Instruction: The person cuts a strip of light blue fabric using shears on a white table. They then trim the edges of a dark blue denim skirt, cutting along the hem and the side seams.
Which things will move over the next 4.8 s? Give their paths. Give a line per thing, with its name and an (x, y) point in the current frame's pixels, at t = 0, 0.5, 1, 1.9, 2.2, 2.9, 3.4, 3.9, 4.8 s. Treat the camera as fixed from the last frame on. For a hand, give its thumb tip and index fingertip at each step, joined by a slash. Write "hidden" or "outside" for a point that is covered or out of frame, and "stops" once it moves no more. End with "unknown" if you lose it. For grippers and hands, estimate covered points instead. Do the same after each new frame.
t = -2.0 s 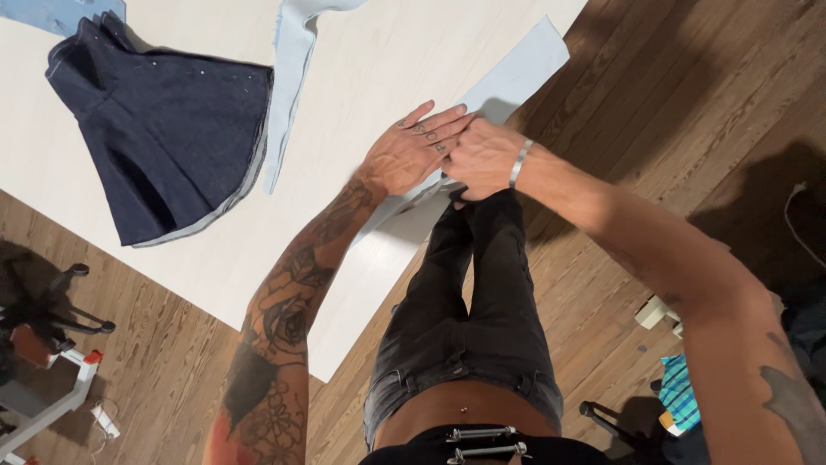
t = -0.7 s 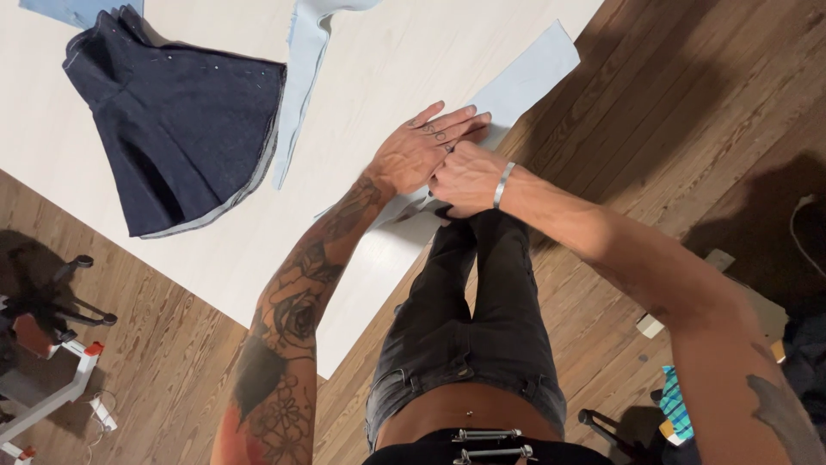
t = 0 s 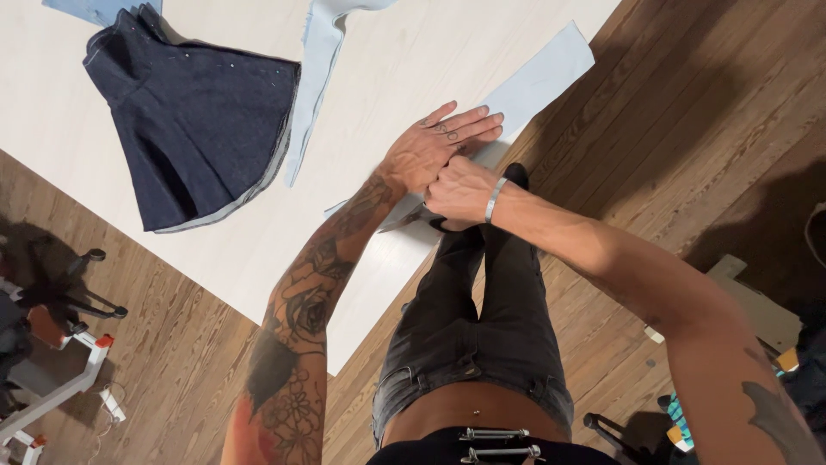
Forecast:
black-handled scissors: (421, 214) (418, 224) (423, 219) (412, 228) (411, 230) (396, 238) (392, 247) (436, 284) outside
straight light blue fabric strip: (488, 124) (488, 131) (478, 139) (473, 143) (471, 143) (470, 145) (463, 149) (466, 144) (418, 157)
tapered light blue fabric offcut: (323, 36) (323, 36) (323, 36) (323, 36) (323, 36) (323, 36) (323, 36) (323, 36) (342, 15)
left hand: (473, 158)/(502, 130) (476, 153)/(506, 133) (428, 180)/(455, 153) (424, 190)/(446, 166) (421, 188)/(444, 164) (417, 189)/(443, 164) (418, 186)/(446, 165) (415, 182)/(432, 149) (402, 184)/(382, 149)
right hand: (444, 218)/(445, 200) (439, 228)/(440, 212) (440, 226)/(451, 211) (440, 237)/(435, 210) (435, 234)/(433, 211) (416, 250)/(415, 223) (413, 258)/(412, 231) (463, 288)/(459, 266) (424, 8)/outside

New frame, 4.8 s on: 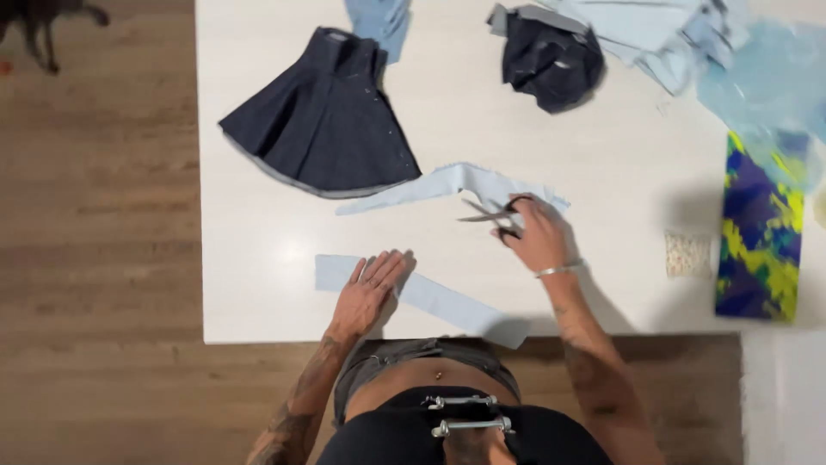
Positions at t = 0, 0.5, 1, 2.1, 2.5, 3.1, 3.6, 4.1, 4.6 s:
black-handled scissors: (498, 217) (571, 228) (533, 290) (378, 297) (375, 297) (374, 291) (368, 285) (362, 280) (351, 292)
straight light blue fabric strip: (419, 292) (410, 301) (498, 250) (560, 237) stops
tapered light blue fabric offcut: (462, 177) (495, 190) stops
dark blue denim skirt: (329, 123) (329, 123) (329, 123) (305, 166) stops
left hand: (393, 288)/(406, 261) (371, 310)/(374, 283) (432, 225)/(435, 190) (353, 246)/(356, 237) (358, 252)/(358, 240) (350, 238)/(351, 237) (350, 242)/(352, 239) (349, 243)/(351, 240) (344, 242)/(362, 251)
right hand: (499, 232)/(511, 201) (557, 241)/(574, 220) (534, 303)/(541, 279) (388, 302)/(358, 322) (387, 294)/(355, 314) (386, 293)/(353, 316) (383, 286)/(348, 308) (374, 280)/(349, 297) (352, 289)/(334, 310)

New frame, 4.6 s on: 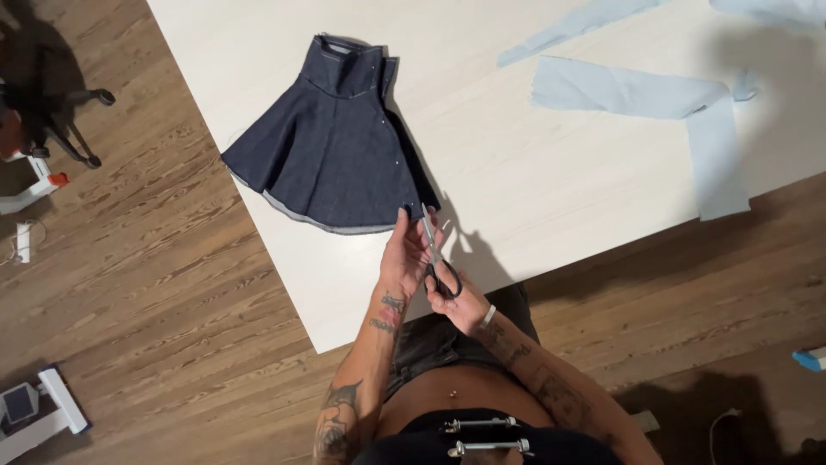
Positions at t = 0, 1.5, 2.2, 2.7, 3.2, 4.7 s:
black-handled scissors: (436, 258) (435, 241) (429, 242) (428, 241) (429, 231) (427, 212)
dark blue denim skirt: (336, 146) (350, 157) (350, 161) (354, 165) (360, 171) (360, 180)
left hand: (407, 209)/(429, 211) (429, 240)/(423, 249) (417, 250)/(410, 256) (411, 259)/(407, 264) (408, 269)/(406, 274) (405, 287)/(403, 290)
right hand: (436, 255)/(426, 283) (439, 238)/(420, 268) (430, 241)/(417, 267) (426, 237)/(415, 263) (431, 228)/(412, 254) (424, 207)/(410, 236)

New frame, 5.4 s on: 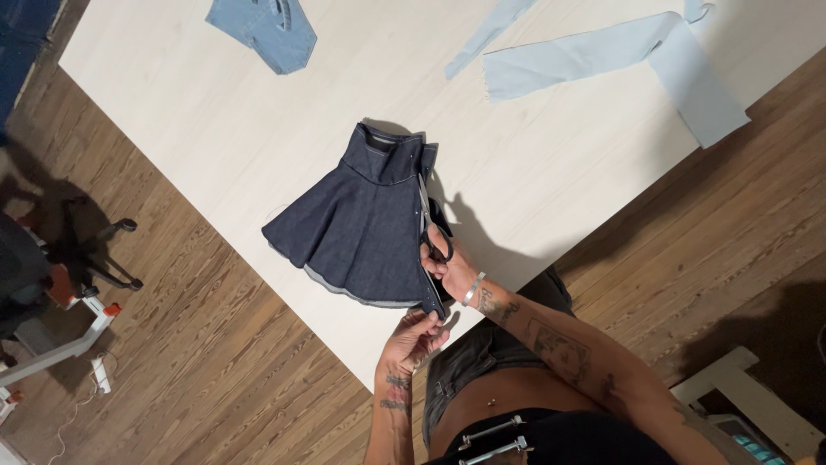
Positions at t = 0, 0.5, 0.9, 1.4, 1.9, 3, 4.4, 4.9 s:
black-handled scissors: (429, 223) (428, 239) (437, 220) (446, 221) (459, 226) (455, 226) (443, 220) (445, 204)
dark blue denim skirt: (365, 225) (364, 227) (370, 229) (389, 222) (409, 217) (407, 217) (404, 205) (404, 210)
left hand: (438, 312)/(436, 317) (430, 319)/(429, 322) (437, 327)/(435, 328) (377, 257)/(375, 249) (441, 178)/(481, 147) (431, 174)/(433, 160) (413, 175)/(421, 157) (424, 171)/(431, 153)
right hand: (428, 220)/(420, 251) (428, 240)/(417, 271) (439, 218)/(421, 251) (450, 222)/(430, 252) (459, 233)/(444, 261) (451, 247)/(447, 253) (433, 243)/(446, 254) (443, 221)/(439, 239)

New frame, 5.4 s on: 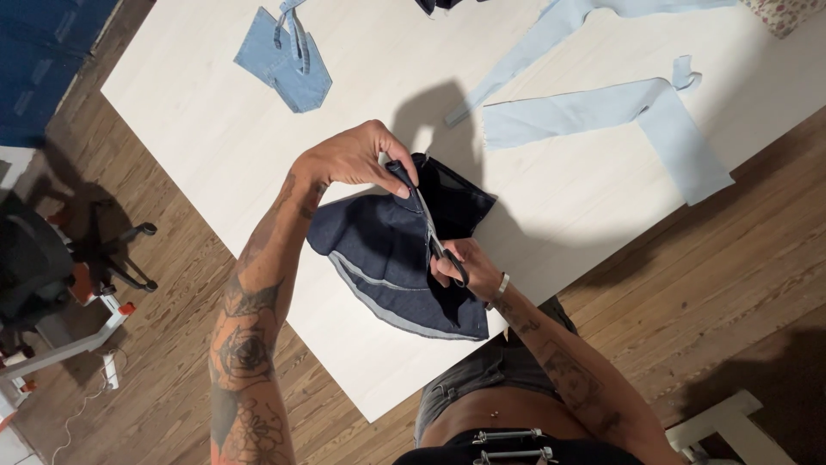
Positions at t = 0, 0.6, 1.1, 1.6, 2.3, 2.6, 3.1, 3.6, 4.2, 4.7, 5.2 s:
black-handled scissors: (438, 242) (436, 241) (436, 240) (448, 261) (452, 260) (451, 259) (453, 258) (453, 257) (452, 253) stops
right hand: (432, 261)/(437, 279) (430, 260)/(432, 277) (427, 261)/(429, 277) (443, 291)/(451, 297) (444, 286)/(453, 295) (440, 282)/(453, 295) (443, 282)/(459, 296) (440, 273)/(457, 294) (438, 269)/(456, 290) (433, 273)/(453, 286) (438, 270)/(457, 279)

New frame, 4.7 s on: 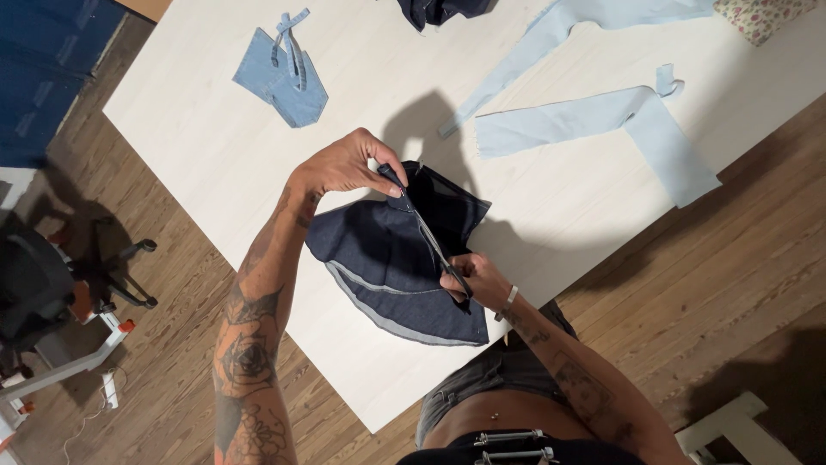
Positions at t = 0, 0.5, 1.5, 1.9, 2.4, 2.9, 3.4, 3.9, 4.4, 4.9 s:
black-handled scissors: (445, 261) (445, 258) (441, 255) (435, 249) (434, 246) (435, 248) (433, 242) stops
left hand: (404, 199)/(409, 183) (413, 218)/(418, 199) (412, 220)/(417, 202) (411, 219)/(419, 197) (408, 217)/(414, 194) (408, 221)/(415, 199) (409, 221)/(414, 199) (406, 219)/(413, 196) (402, 203)/(407, 179) (403, 211)/(412, 191)
right hand: (430, 281)/(451, 293) (436, 278)/(455, 287) (430, 274)/(457, 289) (425, 265)/(448, 289) (424, 265)/(446, 280) (425, 264)/(449, 289) (425, 255)/(455, 272) (418, 254)/(447, 275) (423, 259)/(449, 278) (422, 253)/(453, 267)

